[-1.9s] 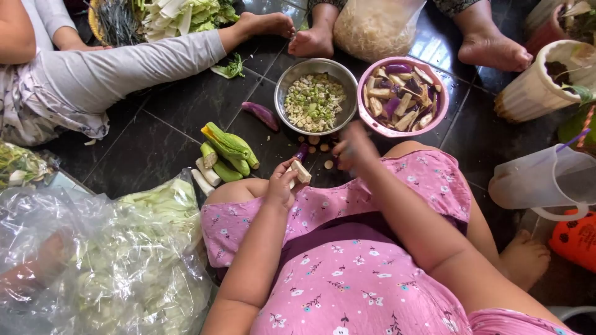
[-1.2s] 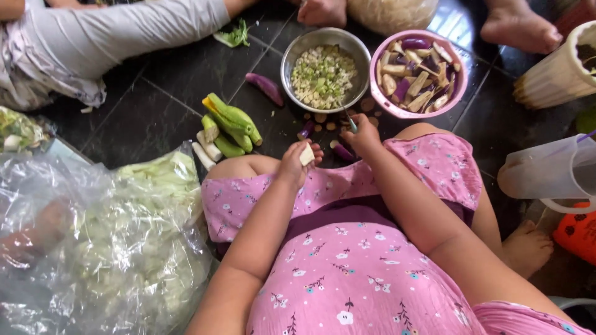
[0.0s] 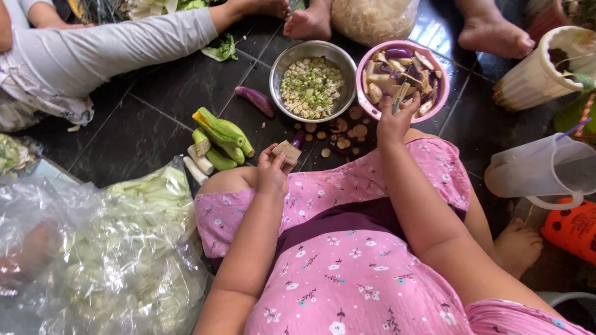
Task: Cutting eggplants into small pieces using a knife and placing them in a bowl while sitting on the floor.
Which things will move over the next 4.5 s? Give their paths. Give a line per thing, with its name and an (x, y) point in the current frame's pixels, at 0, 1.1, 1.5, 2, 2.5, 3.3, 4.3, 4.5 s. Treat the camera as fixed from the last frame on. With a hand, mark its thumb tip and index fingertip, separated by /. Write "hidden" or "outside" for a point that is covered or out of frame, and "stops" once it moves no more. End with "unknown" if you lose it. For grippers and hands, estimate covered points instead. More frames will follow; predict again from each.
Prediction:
small knife with teal handle: (399, 99) (293, 150) (292, 151) (290, 152) (291, 153) (297, 156) (296, 150) (318, 137)
pale eggplant half: (287, 153) (284, 150) (289, 152) (293, 154) (296, 158) (296, 159) (300, 152) (291, 157)
left hand: (283, 152)/(275, 145) (281, 148)/(275, 145) (288, 149)/(284, 143) (290, 154)/(289, 147) (293, 156)/(292, 151) (300, 157)/(294, 152) (301, 150)/(298, 152) (301, 152)/(297, 150)
right hand: (388, 96)/(417, 92) (305, 163)/(296, 148) (304, 164)/(298, 147) (305, 163)/(297, 144) (304, 164)/(297, 144) (305, 166)/(297, 142) (305, 159)/(301, 140) (353, 115)/(350, 110)

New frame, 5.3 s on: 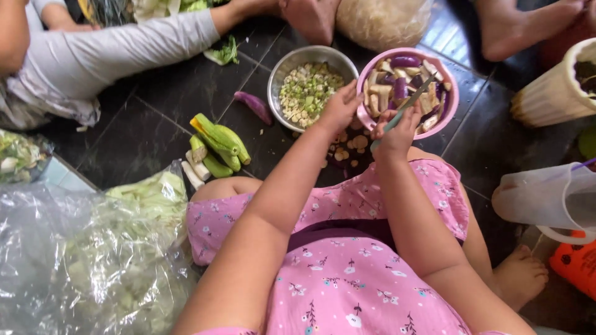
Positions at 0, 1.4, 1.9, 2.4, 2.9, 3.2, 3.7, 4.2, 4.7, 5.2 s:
small knife with teal handle: (406, 104) (296, 163) (296, 167) (293, 165) (294, 165) (292, 164) (290, 162) (300, 180) (300, 171) (291, 165)
left hand: (366, 96)/(356, 78) (293, 158)/(286, 146) (296, 161)/(278, 144) (296, 162)/(278, 144) (295, 162)/(280, 145) (298, 163)/(282, 146) (299, 166)/(288, 150) (276, 157)/(290, 147) (277, 154)/(276, 151) (275, 153)/(273, 150)
right hand: (413, 108)/(418, 100) (302, 165)/(292, 153) (301, 168)/(292, 153) (298, 170)/(290, 152) (298, 170)/(291, 151) (297, 171)/(291, 150) (295, 167)/(290, 146) (304, 175)/(288, 177) (305, 169)/(294, 162) (303, 172)/(292, 160)

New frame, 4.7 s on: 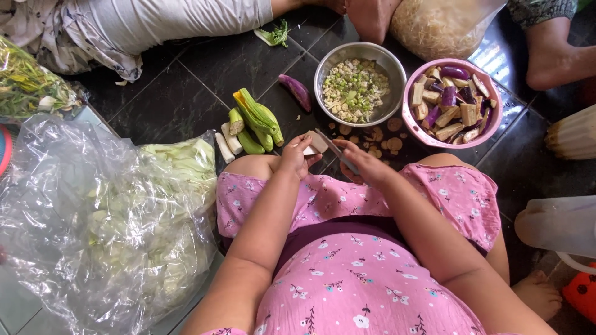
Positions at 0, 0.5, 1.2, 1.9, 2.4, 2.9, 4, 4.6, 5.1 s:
small knife with teal handle: (338, 153) (328, 147) (330, 150) (331, 150) (324, 146) (325, 144) (335, 147) stops
short purple eggplant end: (315, 144) (317, 144) (319, 145) (322, 147) (318, 150) (322, 154) (318, 160) (317, 144) (317, 140)
left hand: (312, 136)/(310, 134) (312, 135)/(309, 132) (315, 137)/(312, 137) (319, 141)/(315, 139) (317, 145)/(315, 143) (322, 147)/(317, 145) (329, 151)/(327, 147) (319, 146)/(311, 135) (318, 139)/(312, 128)
right hand: (345, 151)/(333, 144) (340, 156)/(329, 143) (337, 156)/(332, 140) (336, 156)/(330, 137) (331, 155)/(327, 133) (335, 157)/(329, 136) (328, 159)/(339, 127) (409, 119)/(377, 126) (340, 154)/(330, 134)

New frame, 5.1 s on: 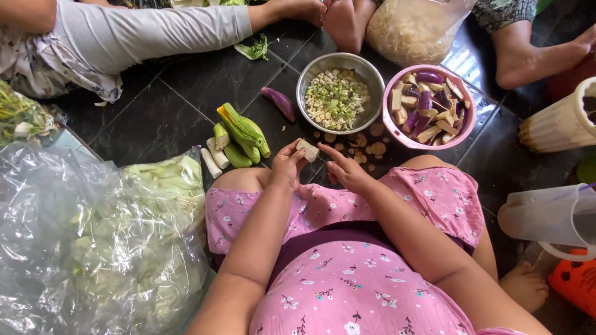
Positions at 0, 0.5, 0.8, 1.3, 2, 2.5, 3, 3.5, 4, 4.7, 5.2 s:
small knife with teal handle: (322, 158) (320, 161) (318, 161) (314, 155) (314, 157) (325, 153) (335, 149) (368, 131) (404, 110) (326, 146) (322, 159)
short purple eggplant end: (306, 151) (307, 152) (308, 152) (312, 155) (314, 159) (314, 162) (317, 161) hidden hidden hidden hidden
slender purple eggplant: (279, 102) (279, 102) (279, 102) (279, 102) (279, 102) (279, 102) (279, 102) (279, 102) (277, 100) (293, 143) (305, 159)
left hand: (307, 149)/(301, 139) (304, 149)/(301, 144) (303, 149)/(301, 146) (309, 152)/(307, 149) (309, 155)/(306, 152) (313, 155)/(313, 150) (316, 157)/(312, 151) (301, 138)/(300, 137) (295, 106)/(278, 111) (290, 152)/(288, 144) (298, 173)/(292, 155)
right hand: (330, 163)/(318, 145) (326, 166)/(316, 149) (324, 166)/(316, 148) (323, 165)/(317, 146) (321, 165)/(315, 144) (333, 138)/(331, 120) (325, 160)/(337, 127) (421, 109)/(431, 108) (390, 124)/(404, 109) (336, 159)/(338, 148) (334, 176)/(333, 166)

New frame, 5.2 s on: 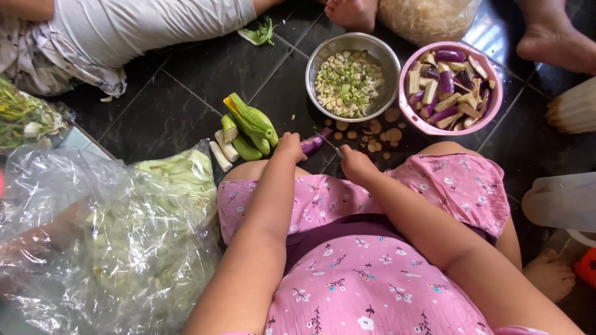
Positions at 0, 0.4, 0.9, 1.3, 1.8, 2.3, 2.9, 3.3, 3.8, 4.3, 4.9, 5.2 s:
small knife with teal handle: (330, 143) (324, 145) (322, 147) (319, 146) (319, 151) (317, 148) (314, 145) (313, 146) (317, 152) (319, 156) (327, 162) (342, 146)
slender purple eggplant: (312, 144) (312, 144) (313, 144) (310, 146) (311, 148) (312, 146) (312, 145) (311, 146) (312, 148) (312, 149) (298, 143) (299, 133)
left hand: (305, 159)/(298, 140) (306, 162)/(301, 143) (308, 163)/(300, 147) (304, 160)/(298, 152) (307, 161)/(302, 151) (308, 160)/(303, 150) (306, 160)/(302, 149) (308, 160)/(302, 151) (308, 162)/(302, 150) (308, 163)/(301, 153) (303, 149)/(290, 147) (292, 140)/(295, 124)
right hand: (343, 161)/(341, 151) (336, 163)/(337, 152) (333, 163)/(335, 155) (331, 165)/(335, 160) (333, 167)/(335, 165) (331, 163)/(330, 160) (329, 160)/(329, 160) (327, 157)/(326, 155) (327, 161)/(328, 161) (327, 163)/(327, 164) (341, 171)/(339, 170) (357, 159)/(359, 155)

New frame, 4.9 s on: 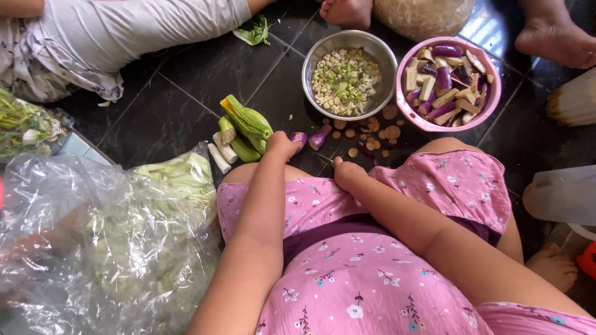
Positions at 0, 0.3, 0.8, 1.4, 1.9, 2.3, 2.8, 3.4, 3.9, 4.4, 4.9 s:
small knife with teal handle: (326, 159) (341, 143) (354, 163) (341, 162) (338, 163) stops
slender purple eggplant: (297, 141) (297, 130) (328, 158) (325, 149) (323, 149) (322, 148) (326, 150) (329, 153) (330, 154) (333, 156) (331, 161)
left hand: (302, 147)/(289, 145) (290, 138)/(293, 122) (332, 160)/(325, 146) (333, 161)/(318, 133) (334, 161)/(316, 133) (335, 163)/(313, 133) (338, 163)/(319, 135) (336, 159)/(326, 139) (338, 164)/(325, 140) (340, 165)/(330, 141) (334, 165)/(330, 140)
right hand: (340, 168)/(338, 167) (356, 156)/(358, 152) (360, 163)/(352, 144) (349, 168)/(340, 151) (346, 169)/(339, 152) (346, 169)/(338, 154) (344, 168)/(339, 155) (344, 172)/(340, 152) (342, 171)/(340, 150) stops

